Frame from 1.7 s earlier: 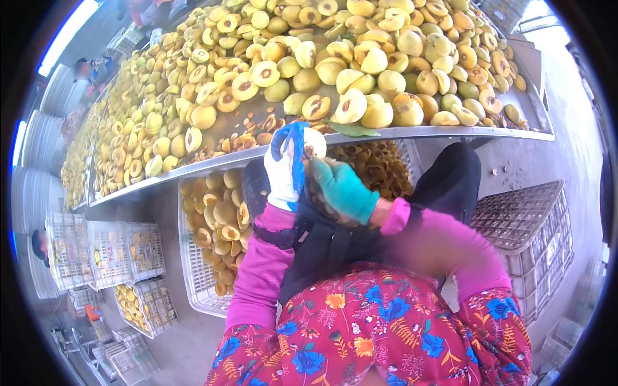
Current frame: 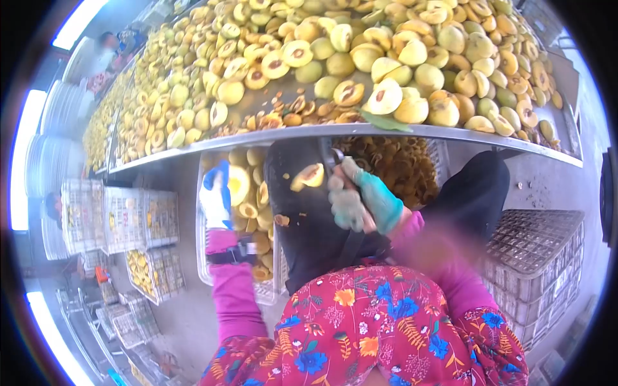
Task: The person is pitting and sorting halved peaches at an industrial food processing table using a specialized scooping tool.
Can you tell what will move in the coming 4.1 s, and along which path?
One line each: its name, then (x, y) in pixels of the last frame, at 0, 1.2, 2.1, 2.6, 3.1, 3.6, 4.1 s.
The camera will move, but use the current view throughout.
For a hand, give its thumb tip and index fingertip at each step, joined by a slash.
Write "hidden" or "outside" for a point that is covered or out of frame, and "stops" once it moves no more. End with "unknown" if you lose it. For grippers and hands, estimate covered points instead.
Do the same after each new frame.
peach pitting tool: (340, 166) (380, 119) (355, 119) (329, 145) (326, 177) (385, 130) (347, 128)
yellow peach half: (349, 94) (357, 83) (324, 127) (326, 135) (259, 166) hidden hidden
yellow peach half: hidden hidden (343, 78) (343, 78) (343, 78) (363, 74) (344, 118)
left hand: (225, 166)/(223, 169) (360, 93)/(345, 73) (321, 116)/(325, 104) (308, 114)/(325, 115) (267, 158)/(260, 148) (359, 81)/(348, 62) (334, 101)/(338, 94)
right hand: (346, 160)/(340, 186) (380, 124)/(368, 142) (347, 125)/(346, 134) (325, 152)/(325, 163) (337, 164)/(333, 194) (387, 134)/(375, 156) (346, 138)/(346, 144)

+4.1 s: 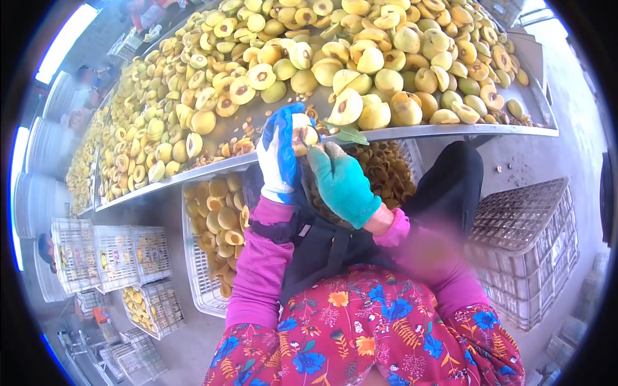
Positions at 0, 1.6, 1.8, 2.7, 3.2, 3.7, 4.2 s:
peach pitting tool: (312, 143) (364, 134) (322, 142) (313, 174) (306, 183) (321, 189) (279, 134)
yellow peach half: (346, 107) (326, 111) (320, 132) (316, 149) (313, 156) (227, 204) hidden
yellow peach half: (194, 145) (194, 145) (194, 145) (194, 145) (194, 145) (194, 145) (226, 139)
left hand: (296, 119)/(300, 112) (332, 116)/(328, 99) (321, 129)/(320, 111) (304, 132)/(310, 129) (302, 136)/(310, 137) (227, 184)/(219, 177) (224, 140)/(228, 126)
right hand: (312, 152)/(314, 158) (355, 144)/(352, 153) (328, 149)/(336, 154) (314, 165)/(309, 193) (308, 167)/(300, 196) (325, 175)/(318, 201) (279, 128)/(279, 155)

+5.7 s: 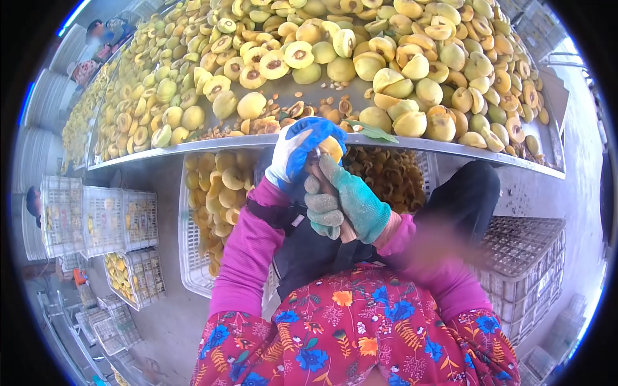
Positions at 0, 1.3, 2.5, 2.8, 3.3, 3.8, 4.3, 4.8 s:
peach pitting tool: (318, 170) (307, 134) (335, 157) (304, 135) (314, 141) (319, 154) (321, 144) (321, 154)
yellow peach half: (252, 105) (298, 130) hidden hidden hidden hidden hidden hidden
yellow peach half: (224, 104) (224, 104) (227, 102) (291, 125) (306, 138) (312, 142) (319, 147) (323, 143)
left hand: (321, 126)/(336, 134) (292, 116)/(294, 103) (224, 96)/(232, 93) (286, 115)/(290, 108) (299, 125)/(300, 109) (312, 139)/(306, 124) (308, 131)/(311, 123) (316, 137)/(312, 126)
right hand: (329, 155)/(315, 186) (308, 142)/(313, 150) (340, 158)/(335, 183) (311, 141)/(313, 149) (317, 147)/(304, 165) (321, 157)/(302, 178) (326, 150)/(318, 162) (323, 152)/(310, 176)

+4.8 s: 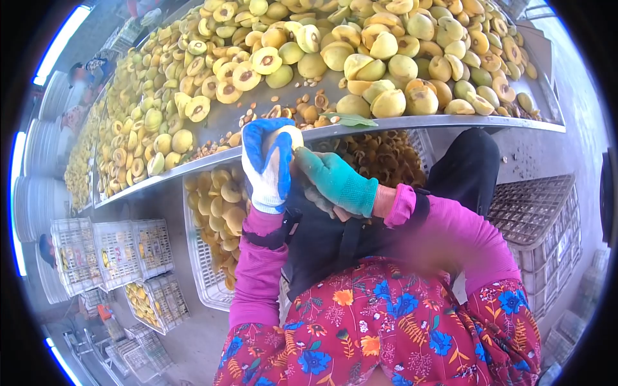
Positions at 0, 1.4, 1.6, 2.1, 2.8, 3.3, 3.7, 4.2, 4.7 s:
peach pitting tool: (295, 152) (335, 190) (322, 182) (290, 165) outside hidden hidden hidden hidden
yellow peach half: (287, 141) (272, 184) (218, 239) hidden hidden hidden hidden hidden hidden
left hand: (286, 137)/(280, 126) (259, 164)/(279, 157) (212, 225)/(215, 217) (221, 251)/(221, 252) outside outside (318, 18)/(308, 8) (244, 32)/(243, 28) (229, 97)/(224, 91)
right hand: (295, 150)/(291, 176) (332, 174)/(333, 206) (338, 143)/(344, 161) (292, 170)/(309, 176) outside outside (351, 2)/(358, 9) outside outside

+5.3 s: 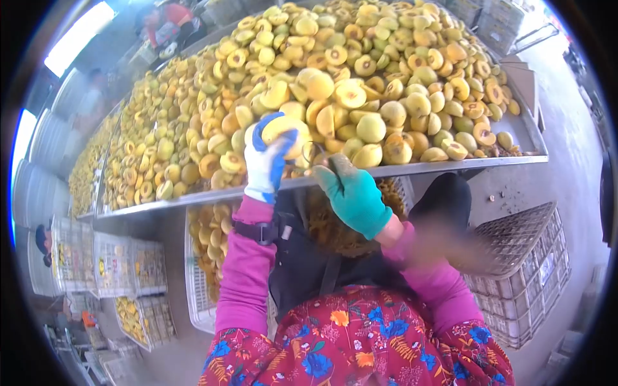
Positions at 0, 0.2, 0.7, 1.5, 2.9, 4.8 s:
peach pitting tool: (315, 157) (299, 183) (299, 195) (306, 222) (296, 196) (292, 223)
yellow peach half: (286, 135) (294, 175) (295, 185) (251, 223) hidden hidden
yellow peach half: hidden (231, 165) (231, 165) (231, 165) (294, 187) (295, 202)
left hand: (289, 132)/(285, 119) (281, 167)/(284, 155) (286, 172)/(289, 165) (260, 220)/(251, 211) (279, 174)/(282, 168) (278, 190)/(298, 193)
right hand: (320, 170)/(328, 171) (305, 192)/(312, 194) (300, 202)/(299, 208) (313, 211)/(312, 236) (293, 204)/(295, 211) (301, 215)/(299, 241)

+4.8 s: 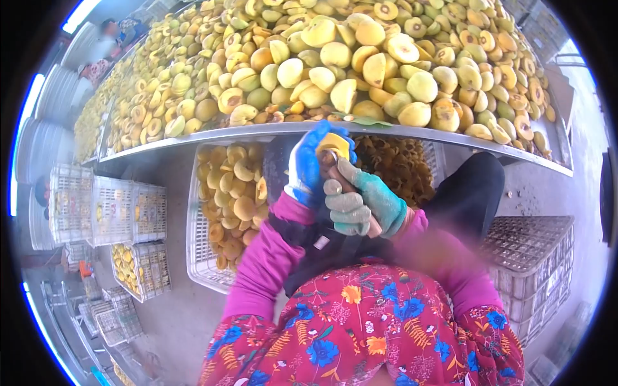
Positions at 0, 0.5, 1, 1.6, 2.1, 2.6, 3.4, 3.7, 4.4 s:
peach pitting tool: (333, 170) (345, 158) (324, 133) (335, 167) (320, 142) (306, 121) (315, 161) (376, 185) (313, 128)
yellow peach half: (243, 114) (241, 104) (319, 127) (345, 144) hidden hidden hidden hidden hidden
yellow peach half: (231, 100) (231, 100) (231, 100) (231, 100) (230, 101) (287, 118) (321, 143) hidden hidden
left hand: (318, 130)/(339, 138) (249, 104)/(249, 99) (315, 117)/(312, 100) (339, 123)/(346, 125) (232, 99)/(206, 95) (280, 112)/(282, 100) (308, 134)/(309, 126) (242, 143)/(232, 141) (270, 102)/(294, 98)
right hand: (344, 162)/(338, 193) (347, 158)/(344, 180) (323, 141)/(327, 148) (345, 150)/(334, 179) (364, 166)/(355, 185) (303, 133)/(317, 134) (323, 154)/(319, 181) (371, 172)/(371, 188) (313, 138)/(322, 142)

